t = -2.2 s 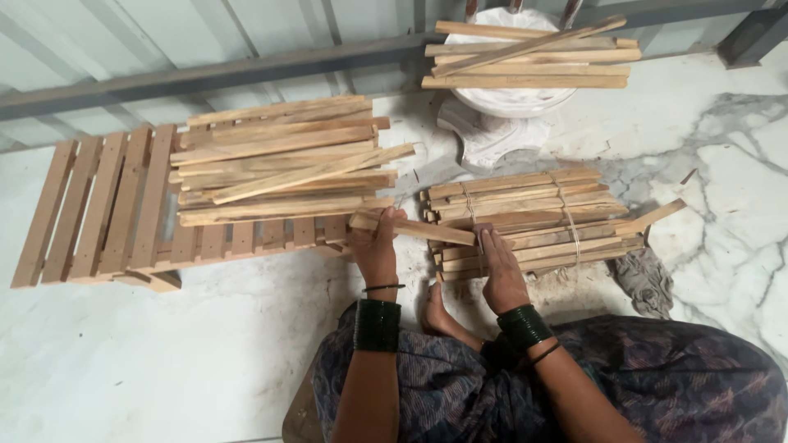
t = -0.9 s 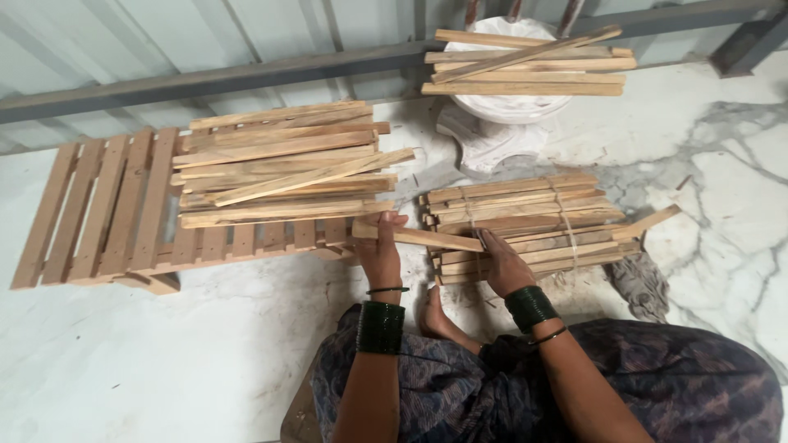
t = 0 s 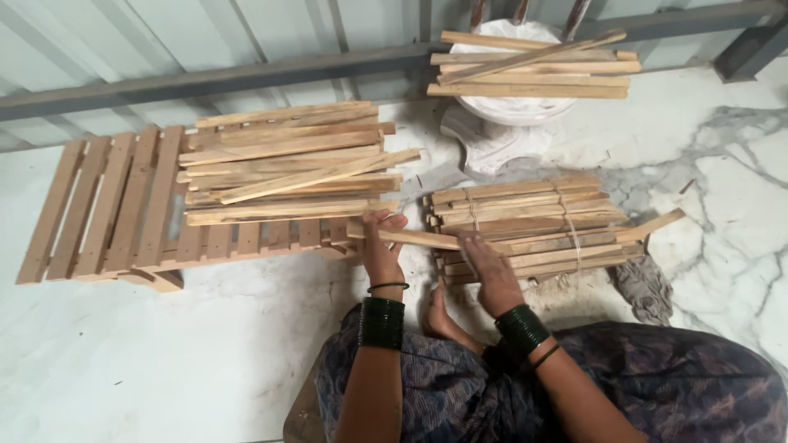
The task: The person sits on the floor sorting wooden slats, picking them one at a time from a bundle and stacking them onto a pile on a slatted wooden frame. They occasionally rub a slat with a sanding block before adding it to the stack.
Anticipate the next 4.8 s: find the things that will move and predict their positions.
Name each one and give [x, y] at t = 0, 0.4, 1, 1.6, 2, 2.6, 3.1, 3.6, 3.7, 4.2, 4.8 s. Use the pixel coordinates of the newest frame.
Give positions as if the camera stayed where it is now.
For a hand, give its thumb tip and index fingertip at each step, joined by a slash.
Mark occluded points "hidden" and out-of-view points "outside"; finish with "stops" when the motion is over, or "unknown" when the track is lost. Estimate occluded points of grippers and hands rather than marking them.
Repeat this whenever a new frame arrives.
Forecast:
light wooden slat: [426, 240] [432, 239] [426, 239] [426, 238] [430, 236] [439, 236] [480, 233] [470, 234] stops
maroon sanding block: [470, 249] [453, 243] [458, 246] [463, 244] [463, 241] [495, 254] [427, 226] [426, 223] [462, 227] [415, 216] [508, 228]
left hand: [367, 215]/[387, 211] [373, 217]/[395, 214] [368, 219]/[387, 212] [343, 224]/[389, 204] [353, 218]/[402, 202] [358, 214]/[374, 190] [408, 217]/[426, 207] [393, 223]/[408, 212] [388, 219]/[405, 208] [392, 216]/[400, 198] [395, 218]/[410, 201]
right hand: [489, 272]/[466, 237] [486, 275]/[456, 238] [484, 276]/[459, 238] [488, 272]/[460, 233] [486, 267]/[462, 230] [512, 278]/[489, 237] [441, 254]/[422, 225] [447, 262]/[431, 227] [476, 246]/[457, 215] [441, 265]/[414, 217] [509, 242]/[506, 209]

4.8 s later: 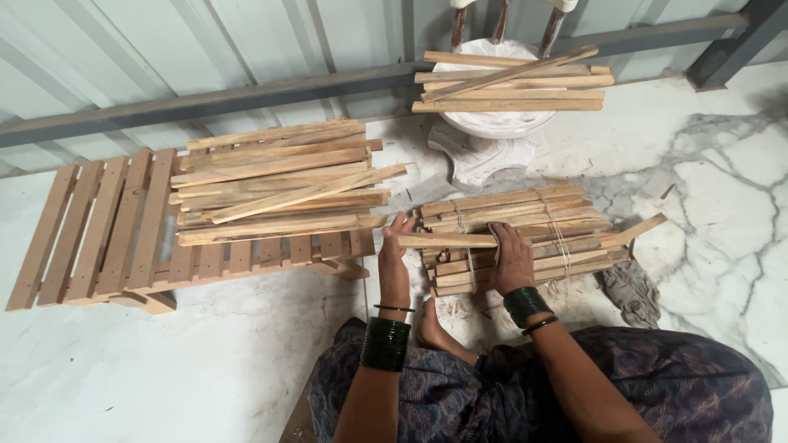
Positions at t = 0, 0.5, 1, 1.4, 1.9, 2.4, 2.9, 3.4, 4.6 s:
light wooden slat: [459, 241] [458, 244] [505, 246] [495, 243] [475, 245] [464, 247] [459, 241] [467, 242] [443, 258]
maroon sanding block: [499, 237] [395, 229] [473, 237] [471, 233] [507, 237] [415, 232] [480, 233] [496, 233] [408, 253]
left hand: [386, 232]/[401, 214] [384, 232]/[397, 217] [437, 250]/[449, 247] [432, 238]/[444, 231] [407, 239]/[420, 230] [391, 240]/[401, 228] [382, 231]/[397, 224] [394, 236]/[407, 229] [365, 246]/[380, 248]
right hand: [500, 252]/[495, 219] [418, 277]/[394, 230] [485, 261]/[471, 227] [488, 253]/[463, 220] [507, 257]/[498, 223] [431, 265]/[410, 227] [472, 251]/[462, 220] [497, 243]/[487, 214] [428, 279]/[409, 250]

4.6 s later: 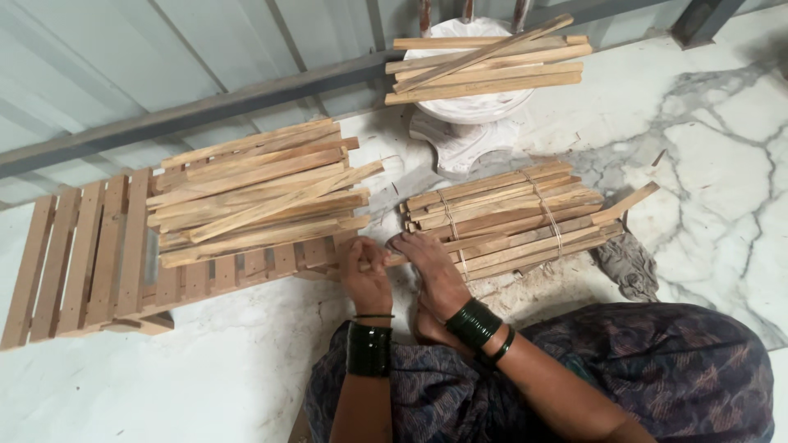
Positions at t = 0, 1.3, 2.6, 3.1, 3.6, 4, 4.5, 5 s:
maroon sanding block: [400, 247] [463, 237] [466, 239] [464, 242] [460, 240] [406, 244] [425, 243] [435, 246]
left hand: [355, 245]/[371, 245] [356, 236]/[373, 237] [359, 238]/[376, 239] [355, 238]/[372, 239] [349, 242]/[366, 244] [365, 244]/[385, 249] [392, 251]/[413, 260] [409, 273]/[427, 282]
right hand: [423, 271]/[401, 244] [466, 246]/[448, 225] [469, 256]/[455, 226] [470, 255]/[452, 226] [465, 247]/[447, 230] [435, 270]/[412, 241] [449, 263]/[423, 238] [454, 260]/[438, 239]

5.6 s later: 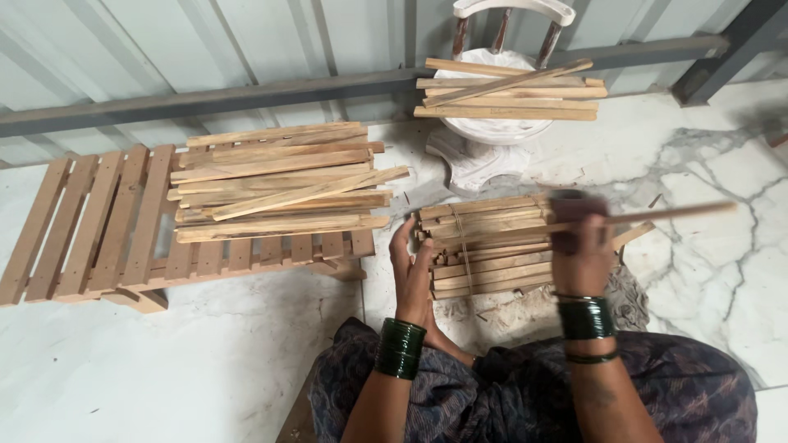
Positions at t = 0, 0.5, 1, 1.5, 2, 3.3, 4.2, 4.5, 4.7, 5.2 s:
light wooden slat: [634, 218] [490, 242] [499, 260] [478, 265] [478, 265] [465, 269] stops
maroon sanding block: [575, 218] [503, 242] [480, 300] [485, 254] [443, 263] [413, 272] [444, 264] [476, 264] [468, 264] [446, 263]
left hand: [428, 242]/[412, 219] [397, 234]/[390, 215] [418, 240]/[427, 231] [391, 245]/[409, 244] [395, 243]/[412, 243] [376, 244]/[392, 246] [372, 243]/[388, 244] [385, 241]/[401, 245] [381, 242]/[397, 243] [379, 244]/[395, 242]
right hand: [593, 218]/[586, 201] [535, 237]/[509, 228] [488, 289]/[478, 282] [493, 276]/[486, 249] [450, 288]/[441, 250] [410, 288]/[404, 263] [434, 276]/[432, 259] [472, 271]/[466, 252] [435, 279]/[430, 258] [444, 277]/[437, 261]

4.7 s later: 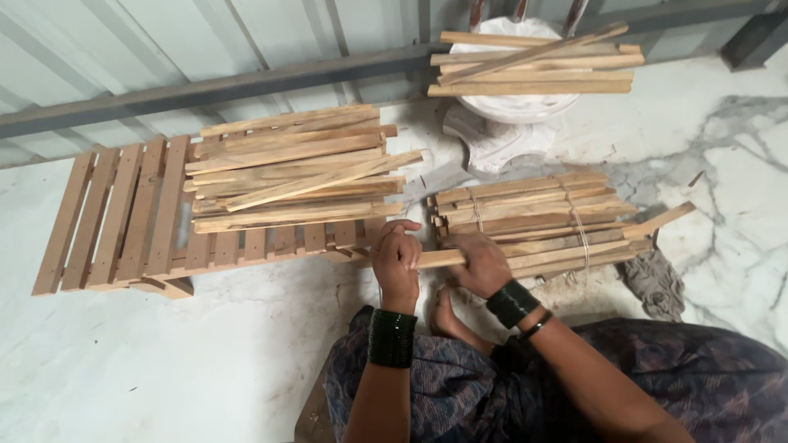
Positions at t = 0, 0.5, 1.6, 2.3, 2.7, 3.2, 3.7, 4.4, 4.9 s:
maroon sanding block: [488, 248] [466, 248] [447, 263] [437, 258] [495, 249] hidden hidden [440, 250] [498, 242]
left hand: [397, 228]/[413, 229] [395, 230]/[411, 228] [392, 234]/[410, 238] [385, 239]/[404, 242] [379, 230]/[396, 232] [374, 236]/[391, 237] [377, 238]/[395, 241] [375, 233]/[393, 236] [378, 229]/[395, 231]
right hand: [453, 264]/[448, 243] [463, 262]/[456, 246] [444, 271]/[436, 251] [443, 277]/[432, 252] [493, 258]/[486, 239] [461, 265]/[445, 245] [445, 280]/[428, 251] [452, 278]/[433, 244] [509, 265]/[494, 230]

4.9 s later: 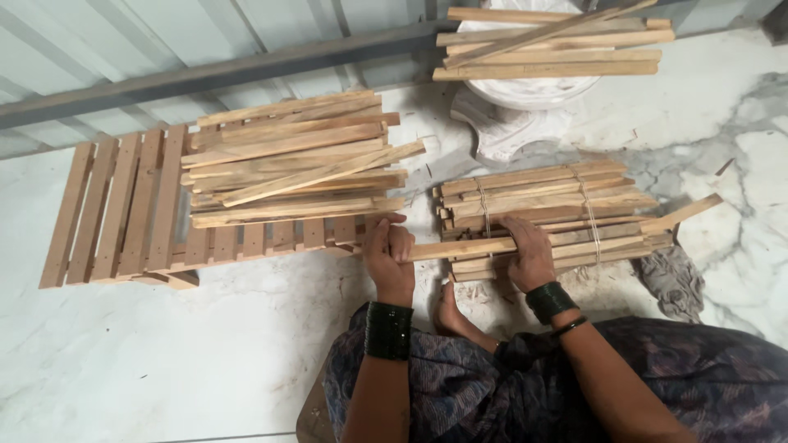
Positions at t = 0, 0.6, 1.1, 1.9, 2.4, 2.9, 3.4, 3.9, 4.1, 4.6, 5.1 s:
light wooden slat: [490, 246] [486, 249] [488, 250] [489, 249] [497, 244] [466, 256] [469, 252] [499, 237] [509, 232] [494, 241] [492, 239]
maroon sanding block: [507, 231] [484, 239] [440, 242] [453, 238] [523, 232] hidden hidden hidden hidden hidden hidden
left hand: [382, 221]/[399, 222] [377, 226]/[394, 226] [381, 229]/[399, 232] [380, 223]/[397, 225] [392, 219]/[410, 221] [348, 236]/[368, 237] [357, 227]/[375, 228] [408, 216]/[423, 215] [418, 212]/[433, 211] [409, 224]/[424, 221] [409, 219]/[424, 219]
right hand: [518, 255]/[503, 219] [494, 265]/[481, 232] [457, 273]/[441, 235] [455, 274]/[448, 234] [533, 258]/[517, 226] [454, 272]/[441, 242] [454, 268]/[447, 238] [499, 259]/[479, 228] [540, 238]/[524, 211] [505, 254]/[483, 223] [471, 265]/[455, 231]

